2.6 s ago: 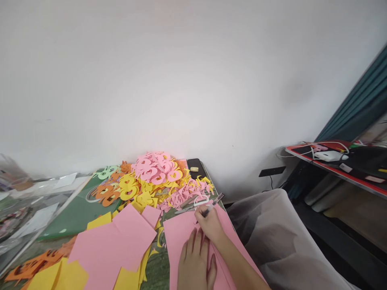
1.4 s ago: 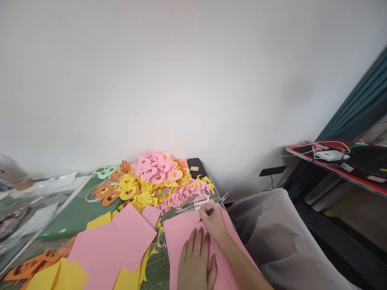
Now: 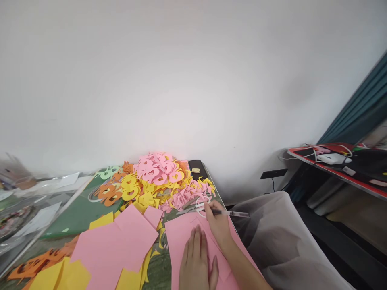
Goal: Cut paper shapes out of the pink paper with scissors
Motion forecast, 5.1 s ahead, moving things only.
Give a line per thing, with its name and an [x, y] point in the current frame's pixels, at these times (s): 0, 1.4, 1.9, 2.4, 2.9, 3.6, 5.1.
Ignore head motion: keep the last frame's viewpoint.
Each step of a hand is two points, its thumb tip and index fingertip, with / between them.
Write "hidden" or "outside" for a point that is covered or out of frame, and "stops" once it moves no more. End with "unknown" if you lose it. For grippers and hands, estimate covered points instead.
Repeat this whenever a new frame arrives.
pen with black grip: [227, 213] [211, 213] [213, 213] [216, 212] [211, 212] [210, 213] [229, 216]
left hand: [214, 259]/[207, 234] [203, 257]/[205, 235] [204, 257]/[205, 235] [205, 257]/[205, 234] [205, 259]/[205, 235] [205, 261]/[205, 236] [214, 259]/[206, 237]
right hand: [206, 204]/[210, 216] [196, 213]/[205, 222] [199, 211]/[208, 220] [202, 209]/[210, 219] [195, 213]/[204, 223] [196, 216]/[205, 223] [206, 205]/[210, 216]

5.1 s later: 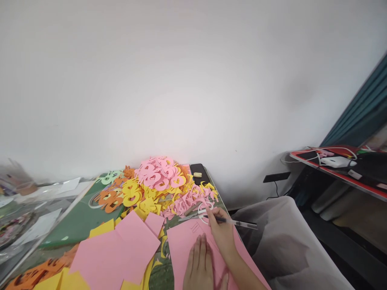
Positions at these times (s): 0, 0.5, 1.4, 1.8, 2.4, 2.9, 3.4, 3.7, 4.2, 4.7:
folded pink paper strip: [199, 230] [198, 232] [198, 232] [198, 232] [198, 232] [196, 237] stops
pen with black grip: [233, 222] [215, 221] [216, 220] [218, 219] [232, 217] [228, 220] [228, 221] [220, 216] [212, 220] [213, 220]
right hand: [209, 211]/[213, 222] [200, 221]/[209, 229] [201, 221]/[210, 229] [204, 221]/[212, 227] [212, 211]/[219, 224] [208, 208]/[210, 215] [206, 212]/[215, 226] [202, 213]/[211, 224] [196, 224]/[207, 232] [197, 222]/[207, 230]

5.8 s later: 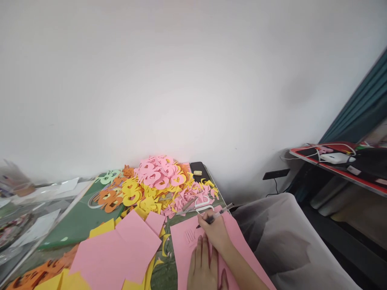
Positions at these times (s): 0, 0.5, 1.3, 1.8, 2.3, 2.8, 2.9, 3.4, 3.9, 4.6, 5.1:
pen with black grip: [215, 216] [217, 215] [218, 215] [227, 213] [219, 213] [220, 212] [221, 211] [219, 212] [218, 212] [228, 214] [221, 212]
right hand: [199, 216]/[209, 225] [202, 214]/[211, 224] [205, 214]/[213, 224] [208, 208]/[213, 220] [203, 213]/[212, 223] [207, 215]/[216, 221] [207, 214]/[216, 220] [209, 218]/[215, 222] [209, 219]/[216, 222] [208, 208]/[212, 221] [205, 212]/[214, 222]

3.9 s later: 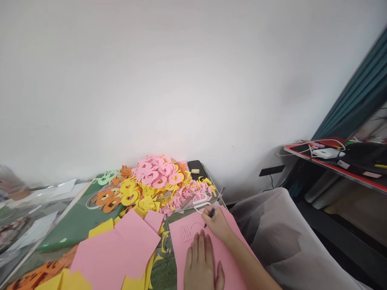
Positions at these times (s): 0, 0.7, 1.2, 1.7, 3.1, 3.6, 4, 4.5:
pen with black grip: [215, 208] [224, 210] [217, 208] [218, 208] [215, 208] [221, 206] stops
right hand: [206, 216]/[213, 218] [205, 205]/[209, 217] [203, 209]/[211, 218] [203, 210]/[212, 217] [207, 215]/[214, 217] [209, 210]/[216, 215] stops

